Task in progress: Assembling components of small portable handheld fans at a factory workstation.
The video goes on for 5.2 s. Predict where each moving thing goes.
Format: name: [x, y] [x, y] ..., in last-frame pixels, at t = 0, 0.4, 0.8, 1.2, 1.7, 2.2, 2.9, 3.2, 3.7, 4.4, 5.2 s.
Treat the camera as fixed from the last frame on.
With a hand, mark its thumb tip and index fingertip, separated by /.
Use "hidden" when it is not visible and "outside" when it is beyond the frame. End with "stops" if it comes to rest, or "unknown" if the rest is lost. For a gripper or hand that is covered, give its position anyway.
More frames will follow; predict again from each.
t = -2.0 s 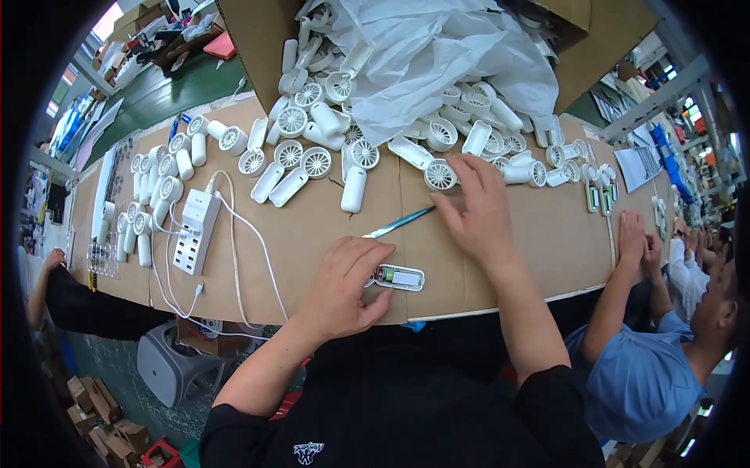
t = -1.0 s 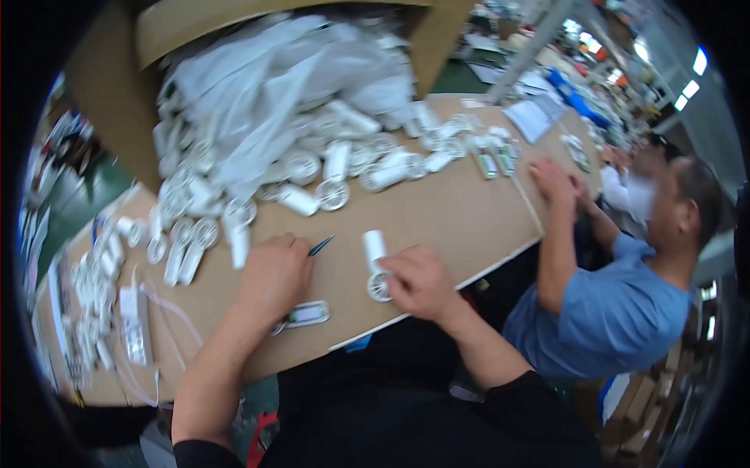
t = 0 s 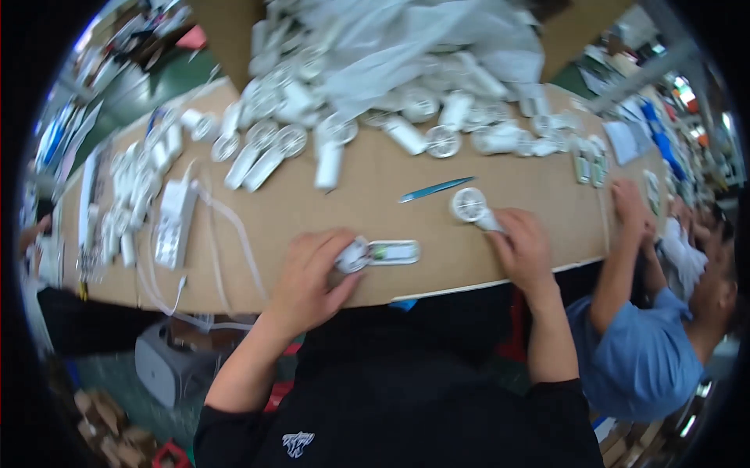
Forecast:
white fan body with battery: [377, 253] [358, 256] [367, 255] [370, 257] [370, 255] [344, 267] [334, 253] [331, 245] [372, 270] [364, 259] [333, 266]
white fan cover with grille: [479, 212] [375, 253] [368, 253] [371, 254] [370, 253] [342, 265] [330, 248] [332, 243] [372, 270] [365, 261] [333, 266]
left hand: [355, 273]/[356, 233] [354, 277]/[344, 228] [352, 273]/[348, 234] [355, 272]/[349, 236] [357, 274]/[348, 235] [349, 274]/[342, 243] [315, 293]/[314, 276] [320, 273]/[319, 255] [359, 293]/[360, 261] [362, 269]/[359, 243] [298, 231]/[322, 249]
right hand: [493, 236]/[494, 216] [412, 261]/[401, 240] [401, 262]/[388, 242] [400, 264]/[390, 245] [400, 264]/[388, 244] [328, 248]/[311, 202] [332, 249]/[320, 200] [320, 249]/[303, 198] [396, 264]/[390, 223] [391, 266]/[382, 242] [351, 287]/[345, 271]

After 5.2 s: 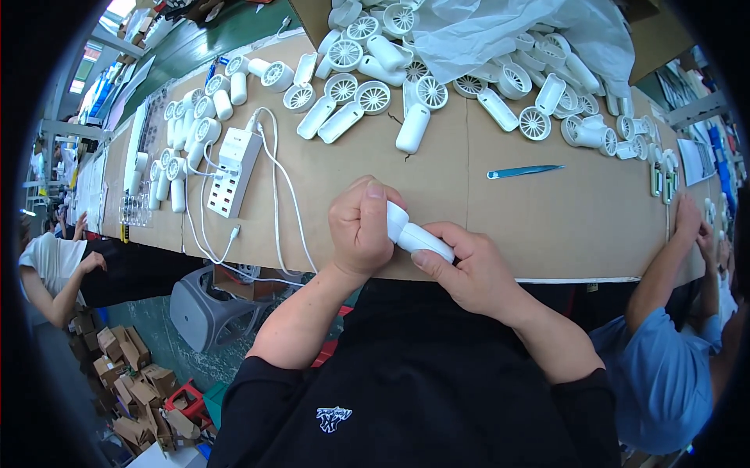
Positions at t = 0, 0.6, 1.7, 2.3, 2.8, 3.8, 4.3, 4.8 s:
white fan body with battery: [409, 234] [410, 259] [443, 213] [437, 208] [426, 225] [385, 203] [168, 190] [188, 141]
white fan cover with grille: [409, 234] [410, 259] [443, 213] [437, 208] [426, 225] [385, 203] [168, 190] [188, 141]
left hand: [378, 191]/[400, 214] [402, 207]/[412, 231] [446, 222]/[438, 199] [420, 199]/[423, 183] [394, 192]/[417, 194] [392, 197]/[349, 150] [179, 191]/[163, 179] [188, 152]/[176, 140]
right hand: [424, 260]/[419, 241] [417, 265]/[400, 265] [466, 228]/[463, 199] [478, 209]/[464, 206] [448, 225]/[436, 233] [427, 248]/[418, 219] [429, 250]/[417, 233] [439, 243]/[430, 229]

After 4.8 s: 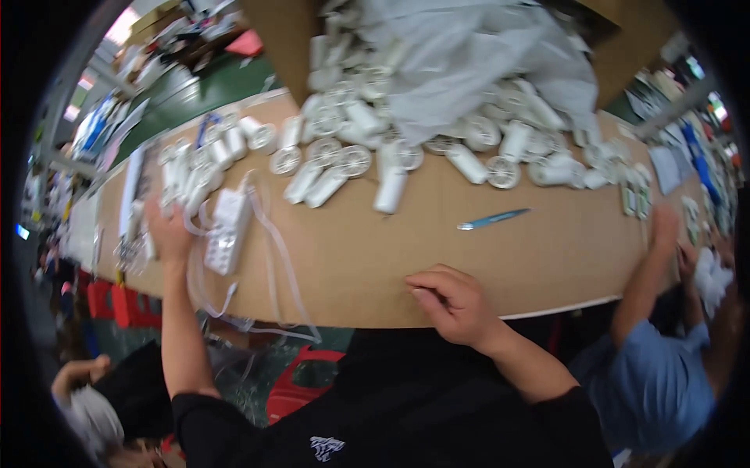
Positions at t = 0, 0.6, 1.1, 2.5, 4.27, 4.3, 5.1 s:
white fan body with battery: [628, 194] [626, 189] [519, 241] [455, 280] [411, 287] stops
white fan cover with grille: [510, 156] [510, 156] [510, 156] [539, 230] [429, 277] stops
left hand: [172, 207]/[160, 195] [405, 253]/[411, 242] [414, 262]/[414, 237] [436, 282]/[439, 269] [405, 296]/[404, 254] [405, 296]/[405, 254] [408, 296]/[409, 258]
right hand: [418, 293]/[409, 281] [623, 196]/[633, 189] [518, 262]/[523, 234] [538, 241]/[547, 215] [450, 288]/[445, 269] [449, 288]/[443, 269] [442, 288]/[434, 270]

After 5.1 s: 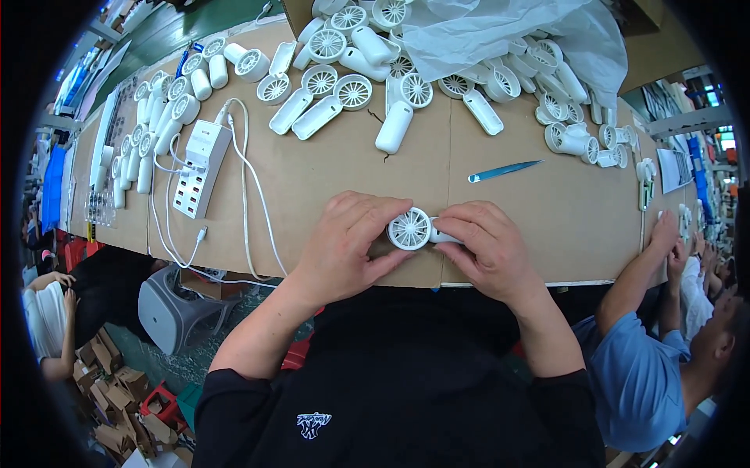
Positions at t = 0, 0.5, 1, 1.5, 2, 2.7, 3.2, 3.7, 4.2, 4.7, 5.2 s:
white fan body with battery: [425, 232] [425, 232] [416, 233] [422, 231] [432, 240] [431, 251] [406, 239] [398, 243] [404, 241] [412, 219] [418, 196]
white fan cover with grille: [427, 229] [426, 229] [416, 231] [422, 228] [432, 243] [430, 252] [405, 238] [398, 243] [404, 241] [412, 218] [417, 196]
left hand: [404, 248]/[412, 206] [410, 251]/[412, 208] [408, 250]/[409, 208] [407, 249]/[405, 206] [412, 266]/[417, 227] [423, 266]/[429, 239] [397, 208]/[411, 208] [389, 184]/[402, 216] [383, 177]/[402, 210] [378, 171]/[404, 185] [388, 191]/[391, 150]
right hand: [442, 244]/[437, 223] [441, 245]/[436, 228] [395, 200]/[394, 146] [416, 166]/[434, 90] [460, 249]/[462, 217] [453, 263]/[454, 237] [427, 265]/[417, 240] [406, 253]/[400, 253] [396, 233]/[393, 245] [426, 227]/[403, 240] [443, 199]/[411, 234]

